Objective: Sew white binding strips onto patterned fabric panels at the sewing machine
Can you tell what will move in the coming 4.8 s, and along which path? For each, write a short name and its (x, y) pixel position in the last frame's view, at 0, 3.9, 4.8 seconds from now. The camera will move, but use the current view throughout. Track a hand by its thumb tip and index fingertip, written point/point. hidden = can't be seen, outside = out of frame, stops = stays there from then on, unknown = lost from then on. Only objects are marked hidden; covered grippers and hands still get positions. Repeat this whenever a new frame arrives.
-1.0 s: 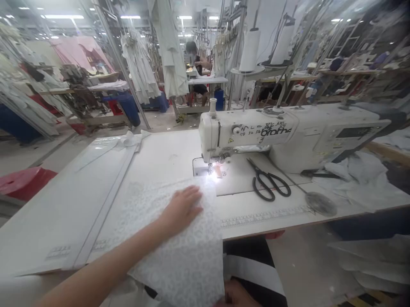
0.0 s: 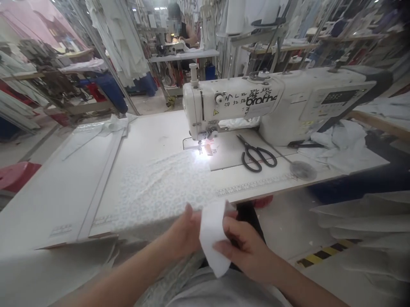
pale patterned fabric panel: (163, 203) (171, 196) (170, 199)
white binding strip: (213, 235) (205, 197) (205, 201)
left hand: (195, 199)/(229, 207) (200, 162)/(203, 154) (198, 162)/(201, 153)

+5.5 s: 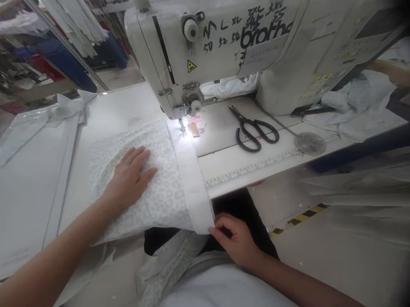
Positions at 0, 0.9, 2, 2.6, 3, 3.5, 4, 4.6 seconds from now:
pale patterned fabric panel: (157, 198) (123, 201) (113, 151) (131, 166) (132, 167) (131, 167) (130, 167) (123, 163)
white binding strip: (194, 188) (187, 190) (180, 159) (187, 164) (188, 165) (188, 166) (186, 163) (179, 156)
left hand: (154, 168)/(151, 152) (186, 198)/(188, 175) (162, 144)/(156, 131) (192, 238)/(203, 227) (197, 235)/(207, 232) (200, 238)/(208, 233) (205, 237)/(211, 236) (188, 195)/(190, 175)
right hand: (212, 228)/(218, 238) (202, 237)/(198, 239) (197, 175)/(180, 176) (205, 219)/(205, 221) (210, 229)/(212, 235) (211, 229)/(213, 239) (215, 232)/(207, 233) (210, 220)/(199, 229)

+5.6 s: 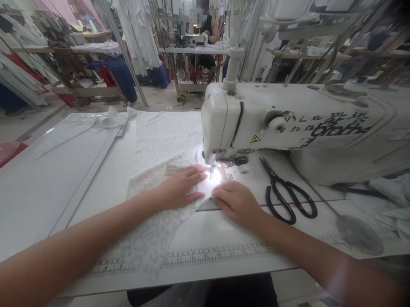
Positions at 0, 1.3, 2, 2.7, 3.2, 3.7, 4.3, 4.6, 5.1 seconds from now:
pale patterned fabric panel: (163, 162) (165, 147) (164, 145) (105, 168) (63, 203) (116, 160) (124, 160) (126, 160) (130, 156)
white binding strip: (201, 153) (198, 147) (198, 145) (103, 196) outside (79, 194) (114, 188) (116, 188) (120, 184)
left hand: (204, 194)/(210, 178) (204, 181)/(213, 179) (201, 179)/(209, 174) unknown
right hand: (217, 194)/(214, 201) (219, 190)/(213, 181) (223, 186)/(219, 179) (170, 198)/(172, 172) (179, 269)/(177, 227) (216, 205)/(211, 185) (217, 205)/(213, 185) (217, 203)/(213, 181) (216, 204)/(213, 180)

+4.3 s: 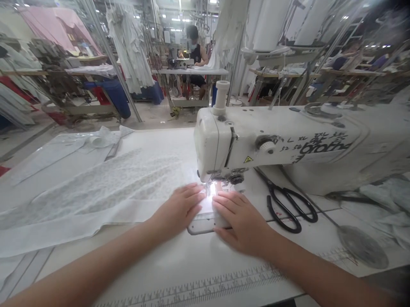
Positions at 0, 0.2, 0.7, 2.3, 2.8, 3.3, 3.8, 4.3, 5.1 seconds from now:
pale patterned fabric panel: (115, 186) (118, 185) (122, 180) (141, 177) (131, 177) (20, 304) outside (85, 303) (101, 288)
white binding strip: (102, 219) (105, 218) (109, 213) (122, 212) (73, 234) hidden outside outside outside
black scissors: (282, 195) (282, 195) (282, 195) hidden hidden outside outside outside outside
left hand: (200, 205)/(208, 197) (198, 203)/(206, 195) (198, 201)/(207, 195) (197, 195)/(204, 193) (200, 196)/(198, 195) outside outside outside outside

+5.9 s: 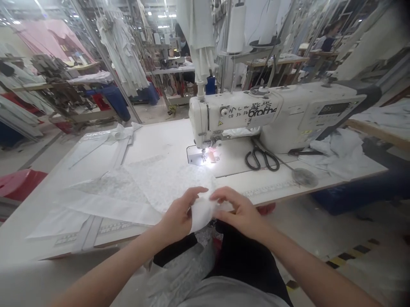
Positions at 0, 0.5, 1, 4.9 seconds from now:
pale patterned fabric panel: (146, 182) (148, 185) (141, 219) hidden
white binding strip: (125, 211) (122, 210) (127, 257) hidden
left hand: (203, 214)/(205, 192) (216, 219)/(217, 216) (193, 236)/(204, 228) unknown
right hand: (218, 206)/(217, 200) (221, 215)/(222, 217) (210, 230)/(213, 226) unknown

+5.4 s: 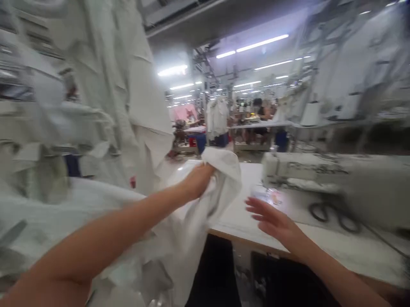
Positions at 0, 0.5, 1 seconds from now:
white fabric panel: (152, 218) (196, 234) (205, 279)
right hand: (259, 220)/(251, 204) (221, 246)/(225, 256) outside

